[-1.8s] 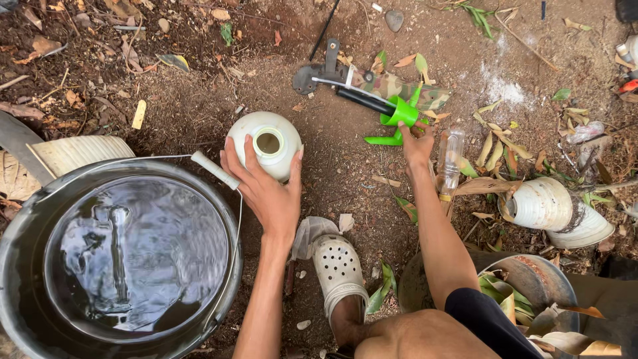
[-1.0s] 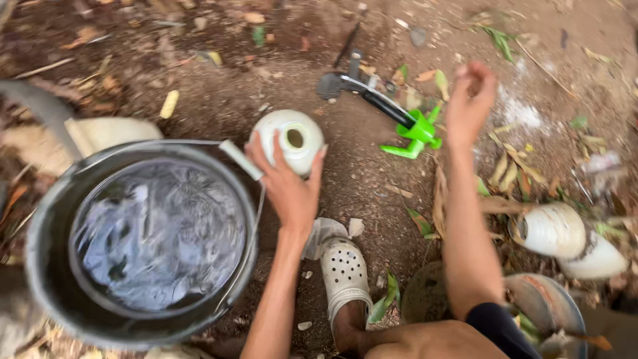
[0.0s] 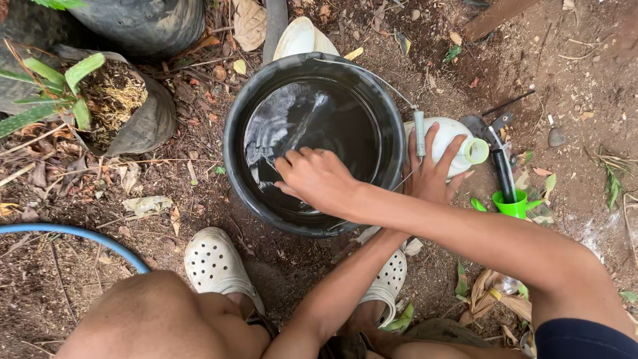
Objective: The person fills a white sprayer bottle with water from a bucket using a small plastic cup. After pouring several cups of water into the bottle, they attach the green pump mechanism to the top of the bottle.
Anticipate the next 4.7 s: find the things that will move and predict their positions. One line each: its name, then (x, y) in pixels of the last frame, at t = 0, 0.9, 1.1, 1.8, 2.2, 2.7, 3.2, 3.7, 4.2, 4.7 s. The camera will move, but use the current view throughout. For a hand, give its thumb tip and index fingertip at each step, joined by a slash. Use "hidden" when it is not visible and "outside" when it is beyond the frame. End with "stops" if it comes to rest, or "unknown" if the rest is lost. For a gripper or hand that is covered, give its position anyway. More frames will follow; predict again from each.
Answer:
white sprayer bottle: (447, 148) (429, 214) (410, 242) (236, 161) (248, 164) (305, 199) (351, 188) (353, 178) (347, 178) (346, 176)
clear plastic cup: (304, 130) (285, 158) (289, 167) (318, 157) (362, 140) (442, 82) (467, 8) (451, 10) (450, 13) (444, 11)
left hand: (467, 179)/(466, 140) (452, 242)/(443, 199) (436, 275)/(432, 237) (247, 186)/(213, 93) (267, 140)/(228, 42) (329, 191)/(313, 130) (424, 160)/(396, 100) (420, 147)/(394, 97) (416, 147)/(389, 94) (418, 146)/(388, 90)
right hand: (280, 189)/(290, 171) (300, 154)/(300, 137) (305, 159)/(306, 143) (337, 143)/(324, 126) (391, 128)/(372, 107) (497, 54)/(475, 32) outside outside/(543, 2) outside/(540, 8) outside/(535, 8)

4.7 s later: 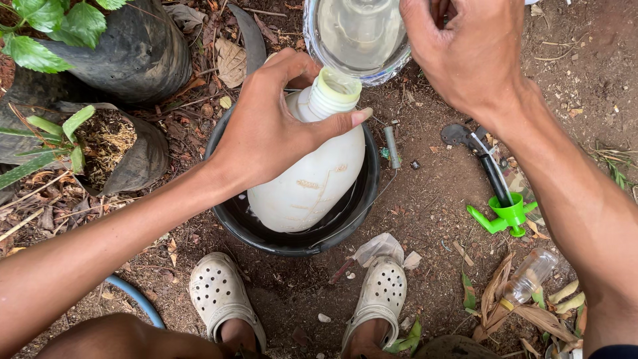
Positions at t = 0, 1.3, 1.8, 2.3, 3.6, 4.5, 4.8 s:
clear plastic cup: (359, 30) (359, 28) (358, 22) (356, 22) (351, 23) (347, 24) (344, 26)
right hand: outside/(418, 18) (431, 2)/(429, 17) (431, 1)/(427, 11) outside/(423, 7) (432, 2)/outside (425, 14)/outside (415, 21)/outside

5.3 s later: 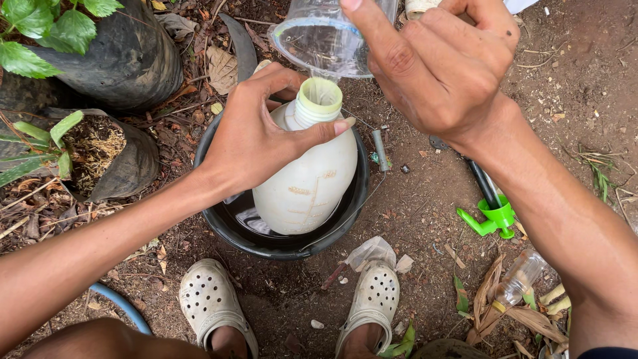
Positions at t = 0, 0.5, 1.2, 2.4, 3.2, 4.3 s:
white sprayer bottle: (306, 166) (283, 168) (216, 218) (263, 212) (324, 172) (323, 173)
clear plastic cup: (327, 28) (345, 44) (284, 151) (343, 90) (384, 38) (373, 40)
left hand: (341, 130)/(321, 101) (293, 159)/(275, 121) (206, 250)/(181, 193) (290, 210)/(279, 157) (372, 126)/(360, 99) (371, 131)/(360, 101)
right hand: (400, 32)/outside (386, 49)/(370, 26) (305, 192)/(278, 191) (366, 65)/(350, 49) (415, 2)/outside (406, 1)/outside

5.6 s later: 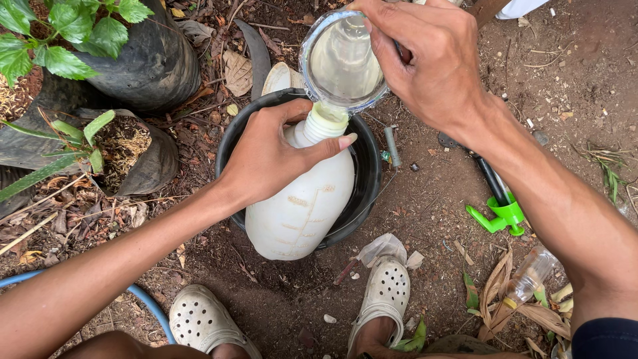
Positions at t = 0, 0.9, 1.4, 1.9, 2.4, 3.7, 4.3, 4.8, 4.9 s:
white sprayer bottle: (303, 187) (302, 185) (302, 184) (305, 185) (306, 186) (302, 183) (300, 182) (293, 186) (284, 188)
clear plastic cup: (347, 58) (343, 55) (346, 50) (351, 35) (352, 29) (346, 23) (343, 22) (363, 37) (364, 56)
left hand: (346, 148)/(337, 121) (346, 140)/(336, 117) (345, 140)/(334, 118) (347, 135)/(332, 115) (347, 133)/(332, 115) (343, 127)/(332, 112) (340, 126)/(329, 107) (317, 140)/(305, 117) (299, 146)/(287, 124)
right hand: (378, 28)/(357, 9) (381, 33)/(353, 2) (377, 33)/(359, 7) (372, 35)/(359, 6) (369, 30)/(354, 0) (359, 38)/(336, 10) (361, 57)/(325, 28) (391, 44)/(367, 20) (373, 67)/(360, 50)

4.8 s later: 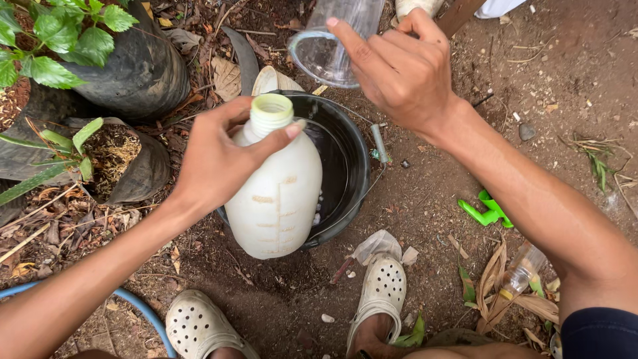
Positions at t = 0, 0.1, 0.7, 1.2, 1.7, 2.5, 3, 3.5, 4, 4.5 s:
white sprayer bottle: (274, 182) (266, 186) (216, 183) (214, 176) (238, 183) (263, 186) (262, 184) (261, 184) (260, 184) (258, 179)
clear plastic cup: (335, 38) (339, 57) (288, 150) (295, 176) (328, 115) (307, 61) (301, 61) (296, 64) (292, 61) (289, 54)
left hand: (295, 137)/(284, 116) (278, 143)/(267, 123) (208, 168)/(184, 135) (209, 156)/(188, 130) (255, 160)/(232, 131) (305, 144)/(289, 115) (306, 139)/(288, 110) (305, 137)/(287, 109) (305, 135)/(287, 108) (302, 130)/(285, 106)
right hand: (363, 44)/(337, 21) (348, 66)/(334, 50) (306, 192)/(287, 186) (308, 177)/(287, 172) (341, 95)/(327, 78) (335, 21)/(334, 33) (336, 30)/(332, 39) (339, 36)/(314, 30) (335, 36)/(311, 28) (335, 31)/(311, 23)

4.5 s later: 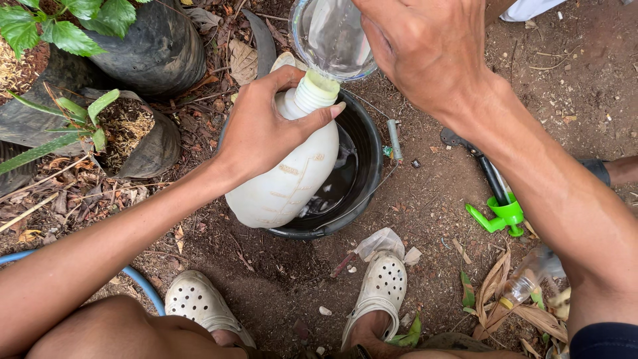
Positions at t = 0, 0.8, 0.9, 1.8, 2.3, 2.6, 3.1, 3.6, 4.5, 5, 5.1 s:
white sprayer bottle: (285, 158) (290, 158) (290, 158) (276, 160) (204, 243) (167, 264) (242, 279) (258, 234) (301, 255) (313, 249) (311, 246)
clear plastic cup: (335, 32) (331, 38) (330, 39) (383, 51) (355, 162) (336, 165) (348, 179) (363, 136) outside outside outside
left hand: (336, 113)/(321, 87) (337, 114)/(322, 93) (337, 114)/(323, 92) (303, 204)/(311, 131) (220, 309)/(224, 223) (198, 333)/(191, 228) (274, 268)/(246, 177) (299, 167)/(264, 91) (394, 192)/(359, 86) (409, 186)/(368, 79) (410, 181)/(368, 75)
right hand: (385, 13)/(363, 1) (379, 19)/(360, 14) (378, 19)/(358, 14) (420, 47)/(410, 10) (345, 225)/(320, 189) (338, 226)/(317, 193) (342, 230)/(336, 225) (391, 151)/(388, 126) outside outside unknown

